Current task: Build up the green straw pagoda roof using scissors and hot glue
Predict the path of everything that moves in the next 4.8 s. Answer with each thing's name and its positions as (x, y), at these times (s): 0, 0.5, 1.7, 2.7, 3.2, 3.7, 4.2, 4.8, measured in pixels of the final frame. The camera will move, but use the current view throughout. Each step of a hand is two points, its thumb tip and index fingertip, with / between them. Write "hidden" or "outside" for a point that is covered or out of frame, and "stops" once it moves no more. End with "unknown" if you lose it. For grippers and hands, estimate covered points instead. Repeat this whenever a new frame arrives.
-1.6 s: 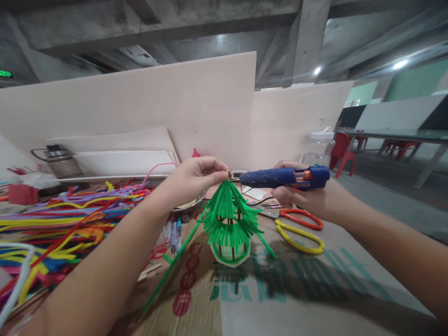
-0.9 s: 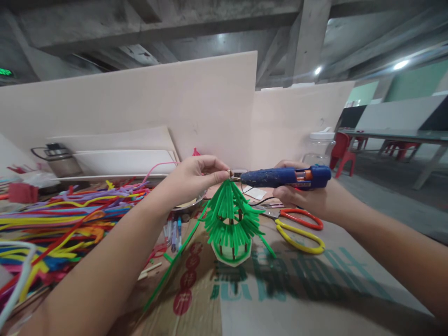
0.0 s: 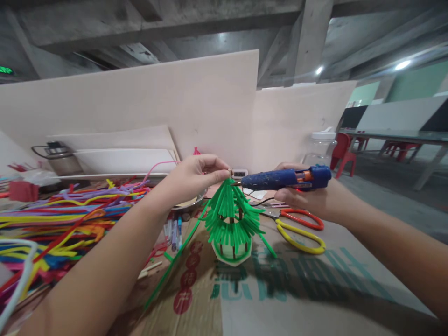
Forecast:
blue hot glue gun: (288, 178) (285, 184) (285, 196) (287, 196) (285, 196) (279, 196) (282, 194) (284, 192)
left hand: (233, 174)/(228, 178) (233, 174)/(227, 177) (232, 173)/(227, 176) (231, 171)/(226, 174) (228, 165)/(226, 169) (196, 147)/(192, 161) (227, 163)/(226, 166) (218, 149)/(218, 152)
right hand: (266, 199)/(269, 189) (267, 202)/(263, 191) (275, 220)/(260, 199) (276, 218)/(271, 197) (272, 217)/(269, 197) (269, 215)/(270, 198) (271, 215)/(271, 199) (274, 214)/(270, 196)

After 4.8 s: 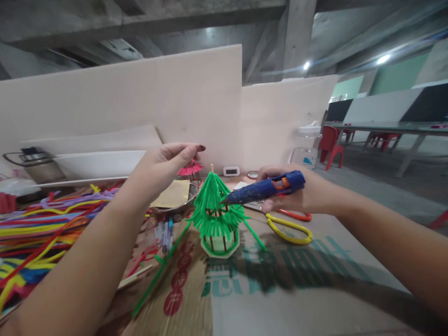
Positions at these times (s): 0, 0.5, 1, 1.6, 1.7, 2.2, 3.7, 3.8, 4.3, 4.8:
short green pipe cleaner: (255, 235) (255, 235) (255, 235) (255, 235) (255, 235) (255, 235) (255, 235) (255, 235) (255, 235) (247, 221)
left hand: (200, 149)/(203, 152) (217, 167)/(216, 168) (217, 167)/(215, 173) (218, 168)/(215, 173) (219, 168)/(215, 173) (221, 169)/(218, 174) (219, 167)/(215, 172) stops
right hand: (258, 211)/(256, 194) (260, 211)/(262, 196) (257, 210)/(259, 193) (255, 204)/(262, 191) (255, 202)/(261, 189) (256, 193)/(266, 183) (256, 180)/(259, 183) (255, 180)/(257, 180) (262, 180)/(265, 175) (244, 226)/(253, 224)

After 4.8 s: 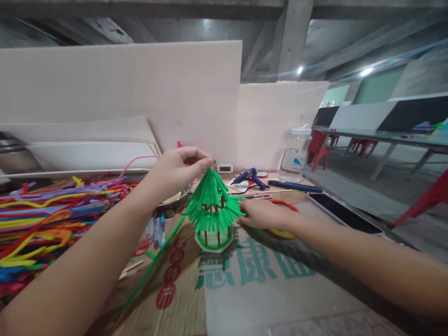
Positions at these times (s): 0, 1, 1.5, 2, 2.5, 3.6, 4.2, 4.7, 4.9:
green pagoda model: (213, 210) (211, 212) (211, 212) (211, 212) (224, 207) (228, 209) (226, 210) stops
short green pipe cleaner: (241, 217) (223, 176) (235, 201) (236, 173) (234, 178) (236, 184) (246, 206) (233, 194) (233, 196)
left hand: (216, 161)/(212, 168) (209, 148)/(204, 161) (228, 170)/(219, 176) (212, 154)/(213, 155) (224, 164)/(223, 168) (225, 169)/(227, 171) (225, 170)/(224, 172) stops
right hand: (237, 222)/(245, 220) (241, 225)/(224, 217) (230, 185)/(226, 189) (237, 176)/(243, 189) (238, 180)/(246, 190) (237, 185)/(240, 194) (234, 191)/(234, 191) (231, 206)/(249, 219) (227, 210)/(244, 226)

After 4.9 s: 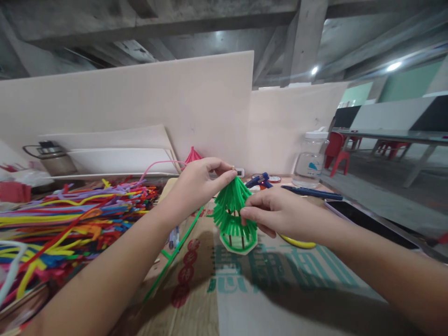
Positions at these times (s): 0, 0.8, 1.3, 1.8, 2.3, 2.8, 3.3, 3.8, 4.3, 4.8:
short green pipe cleaner: (245, 200) (245, 212) (246, 211) (246, 209) (249, 209) (245, 206) stops
left hand: (236, 172)/(235, 174) (239, 174)/(242, 175) (241, 178)/(244, 176) (242, 180)/(242, 174) (243, 181)/(243, 174) (242, 182)/(241, 165) (243, 188)/(242, 169) (242, 188)/(244, 170) (243, 194)/(241, 167) (245, 196)/(244, 172)
right hand: (240, 213)/(257, 230) (253, 182)/(248, 182) (251, 186)/(243, 187) (250, 185)/(253, 186) (247, 192)/(246, 191) (249, 190)/(244, 190) (247, 191)/(252, 192) (242, 201)/(252, 200) (249, 197)/(252, 198) (246, 198)/(250, 197)

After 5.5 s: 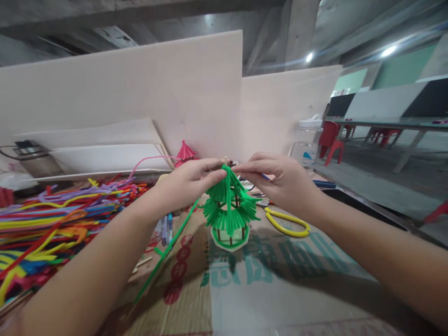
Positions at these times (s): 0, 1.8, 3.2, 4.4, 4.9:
green pagoda model: (229, 207) (227, 208) (213, 208) stops
scissors with red and yellow handles: (279, 216) hidden (307, 217) (301, 212) (297, 217)
left hand: (229, 174)/(231, 164) (206, 149)/(206, 165) (224, 162)/(224, 172) (225, 194)/(225, 170) (230, 195)/(229, 170)

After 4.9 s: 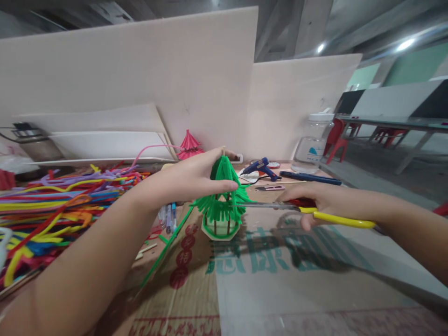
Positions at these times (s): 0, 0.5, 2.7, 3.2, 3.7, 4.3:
green pagoda model: (223, 198) (226, 200) (227, 200) (224, 193) (223, 192) (233, 198)
scissors with red and yellow handles: (305, 210) (304, 211) (302, 212) (306, 185) (272, 200) (271, 201)
short green pipe cleaner: (232, 193) (239, 195) (239, 194) (224, 179) (221, 177) hidden
left hand: (239, 185)/(237, 160) (243, 168)/(248, 156) (247, 166)/(252, 157) (232, 154)/(236, 151) (230, 148)/(221, 157) (236, 159)/(233, 162)
right hand: (295, 228)/(276, 208) (296, 231)/(276, 212) (291, 230)/(282, 211) (287, 197)/(277, 187) (272, 203)/(264, 191) (270, 201)/(263, 195)

